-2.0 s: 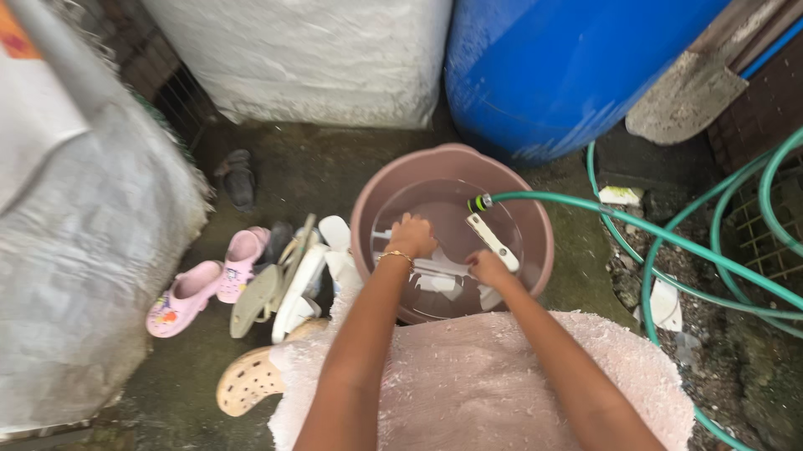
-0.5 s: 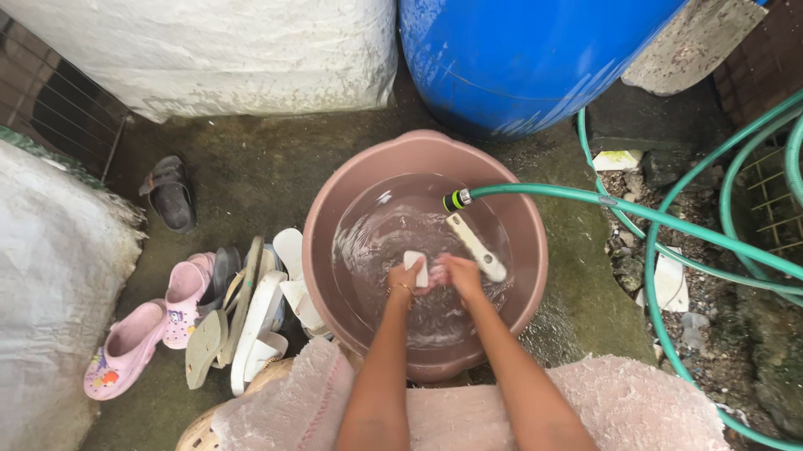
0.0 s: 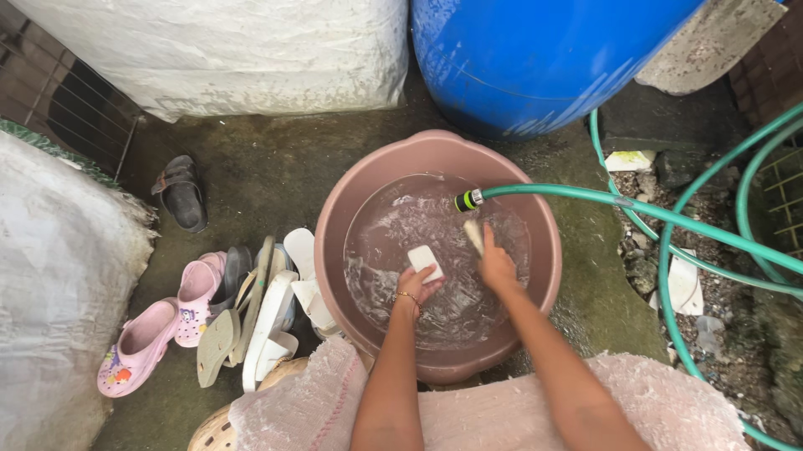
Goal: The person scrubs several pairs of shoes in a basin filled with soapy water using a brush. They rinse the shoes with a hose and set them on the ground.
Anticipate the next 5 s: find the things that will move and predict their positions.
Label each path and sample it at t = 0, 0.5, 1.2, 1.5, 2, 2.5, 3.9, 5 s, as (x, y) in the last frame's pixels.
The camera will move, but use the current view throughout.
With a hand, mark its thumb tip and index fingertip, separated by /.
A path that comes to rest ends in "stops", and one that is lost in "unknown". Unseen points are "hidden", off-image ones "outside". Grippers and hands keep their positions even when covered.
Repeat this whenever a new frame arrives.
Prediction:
cream scrub brush with handle: (478, 243) (453, 271) (440, 263) (441, 258) (463, 265) (483, 260) stops
left hand: (433, 265)/(431, 265) (423, 263)/(415, 250) (408, 247)/(425, 243) (406, 237)/(420, 229) (420, 256)/(410, 259) (432, 283)/(438, 274) (429, 287)/(433, 270) (403, 262)/(402, 249)
right hand: (479, 259)/(488, 220) (462, 281)/(462, 266) (435, 264)/(438, 240) (441, 260)/(443, 241) (460, 268)/(466, 248) (477, 263)/(491, 246) stops

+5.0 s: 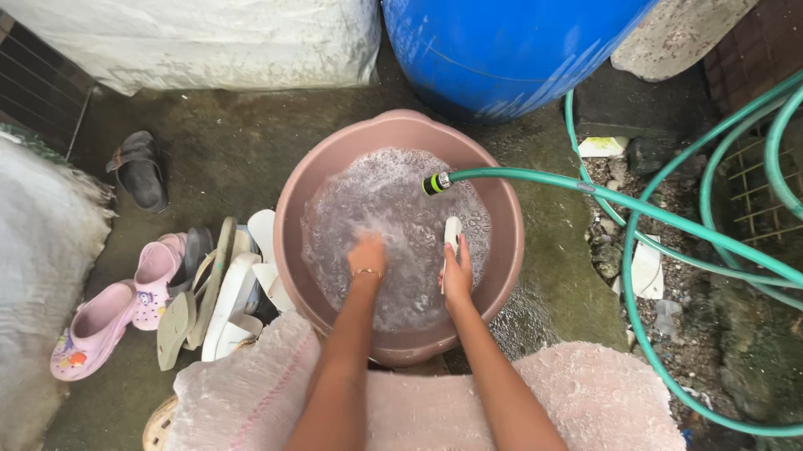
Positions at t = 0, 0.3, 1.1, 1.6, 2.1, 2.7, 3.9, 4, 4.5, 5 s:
white soap bar: hidden hidden (377, 251) (391, 253) (394, 263) (388, 255) (368, 226) (348, 205) (296, 226) (295, 231)
cream scrub brush with handle: (450, 247) (441, 243) (454, 261) (408, 257) (413, 254) (404, 255) (427, 251) (425, 251) (413, 257) (406, 262)
left hand: (378, 248)/(378, 235) (382, 246)/(376, 228) (361, 227)/(385, 230) (379, 230)/(402, 230) (391, 236)/(402, 232) (372, 235)/(393, 231) (379, 214)/(378, 212) (358, 200)/(352, 198) (295, 217)/(290, 220) (289, 224)/(290, 224)
right hand: (447, 247)/(461, 234) (437, 247)/(452, 233) (450, 262)/(452, 255) (404, 263)/(413, 242) (405, 254)/(417, 237) (400, 264)/(410, 242) (423, 255)/(435, 239) (422, 257)/(431, 240) (412, 264)/(418, 245) (406, 269)/(411, 249)

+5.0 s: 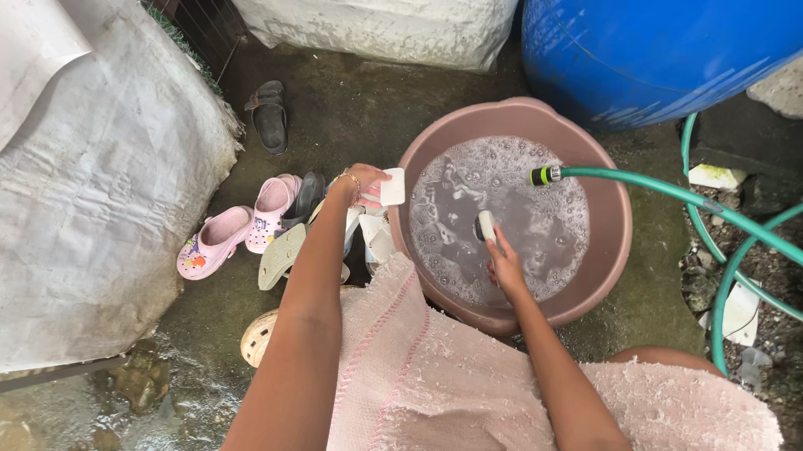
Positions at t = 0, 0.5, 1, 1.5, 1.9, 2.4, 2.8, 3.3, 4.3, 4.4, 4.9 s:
left hand: (389, 178)/(387, 179) (398, 182)/(394, 176) (402, 187)/(396, 186) (403, 184)/(401, 178) (400, 191)/(393, 183) (405, 206)/(394, 189) (400, 208)/(403, 173) (399, 212)/(408, 183) (397, 211)/(401, 179) stops

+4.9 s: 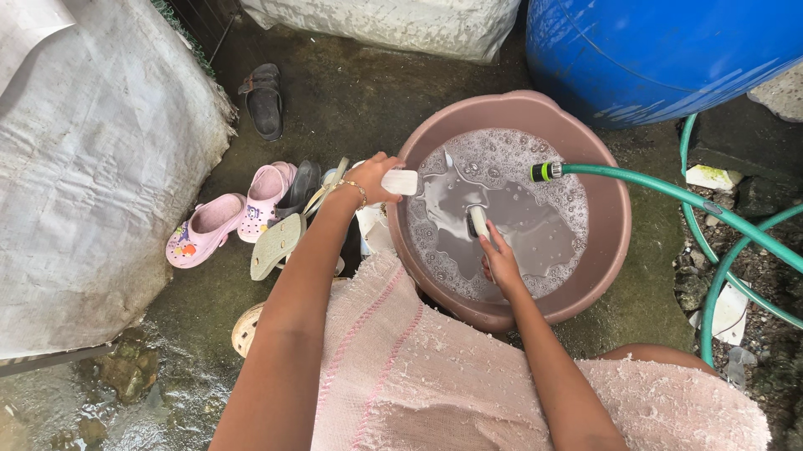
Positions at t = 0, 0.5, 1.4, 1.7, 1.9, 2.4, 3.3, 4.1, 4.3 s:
cream scrub brush with handle: (483, 233) (484, 233) (545, 239) (540, 240) (516, 234) (482, 228) (533, 246) (473, 229) (428, 208)
beige perforated clog: (250, 328) (250, 328) (250, 328) (250, 328) (250, 328) (250, 328) (291, 308) (358, 261) (355, 260)
left hand: (397, 204)/(402, 164) (396, 207)/(403, 162) (483, 277)/(487, 274) (480, 247)/(475, 247) (485, 253)/(487, 247) (351, 230)/(357, 196) (274, 301)/(290, 305) (382, 265)/(376, 272) (381, 262)/(377, 270)
right hand: (482, 239)/(488, 222) (482, 239)/(488, 221) (546, 235)/(557, 228) (540, 236)/(552, 228) (513, 237)/(523, 226) (481, 227)/(477, 217) (529, 236)/(526, 241) (462, 228)/(443, 220) (416, 206)/(403, 200)

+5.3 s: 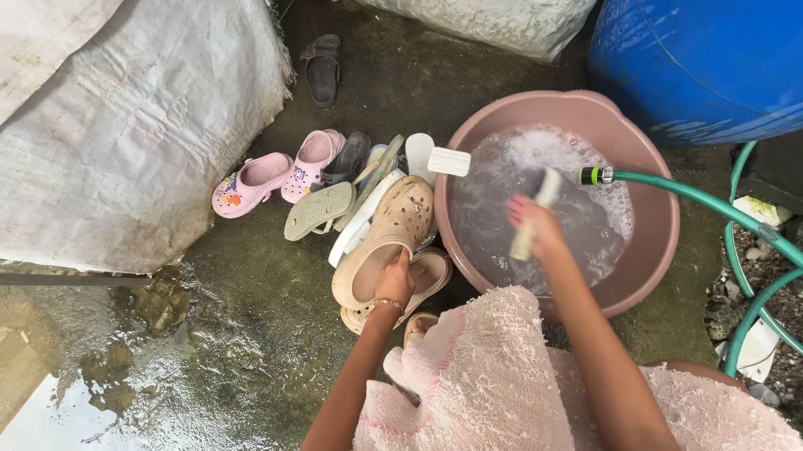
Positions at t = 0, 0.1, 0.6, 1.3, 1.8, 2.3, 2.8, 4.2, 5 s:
cream scrub brush with handle: (536, 214) (567, 236) (488, 210) (571, 259) (501, 202) (588, 251) (483, 208) (553, 241) (604, 259)
beige perforated clog: (385, 244) (385, 243) (377, 237) (379, 241) (388, 233) (406, 207) (402, 194) (397, 224) (442, 221)
left hand: (406, 269)/(405, 246) (404, 271)/(405, 249) (404, 268)/(403, 249) (401, 266)/(398, 245) (412, 256)/(409, 250) (400, 226)/(402, 209) (400, 196)/(399, 180) (422, 229)/(410, 233) (479, 231)/(466, 230)
right hand: (518, 204)/(517, 194) (553, 220)/(555, 222) (478, 204)/(455, 198) (559, 245)/(557, 245) (478, 208)/(469, 189) (580, 233)/(575, 234) (471, 205)/(456, 203) (540, 238)/(536, 227) (593, 245)/(595, 247)

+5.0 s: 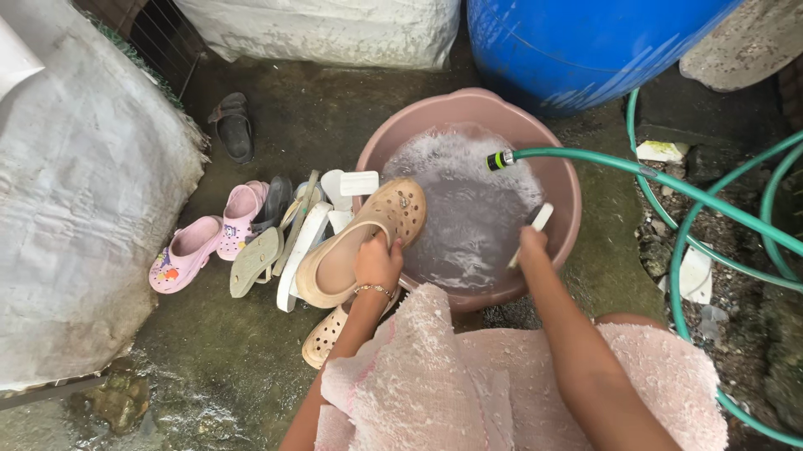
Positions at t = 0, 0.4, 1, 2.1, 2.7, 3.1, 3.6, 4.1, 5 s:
cream scrub brush with handle: (532, 233) (477, 178) (693, 200) (487, 218) (470, 237) (622, 203) (625, 215) (608, 271) (622, 209)
beige perforated clog: (363, 242) (376, 232) (560, 170) (573, 259) (572, 253) (577, 247) (577, 251) (573, 252) (571, 241)
left hand: (399, 241)/(388, 244) (415, 234)/(402, 233) (574, 188)/(582, 179) (571, 255)/(575, 248) (565, 255)/(571, 245) (575, 254)/(577, 243) (573, 256)/(586, 238) (558, 261)/(569, 240) (565, 237)/(573, 218)
right hand: (518, 224)/(523, 225) (460, 179)/(448, 178) (682, 183)/(671, 189) (482, 230)/(484, 201) (468, 246)/(462, 226) (625, 206)/(624, 183) (623, 223)/(631, 200) (611, 279)/(614, 255) (622, 211)/(624, 193)

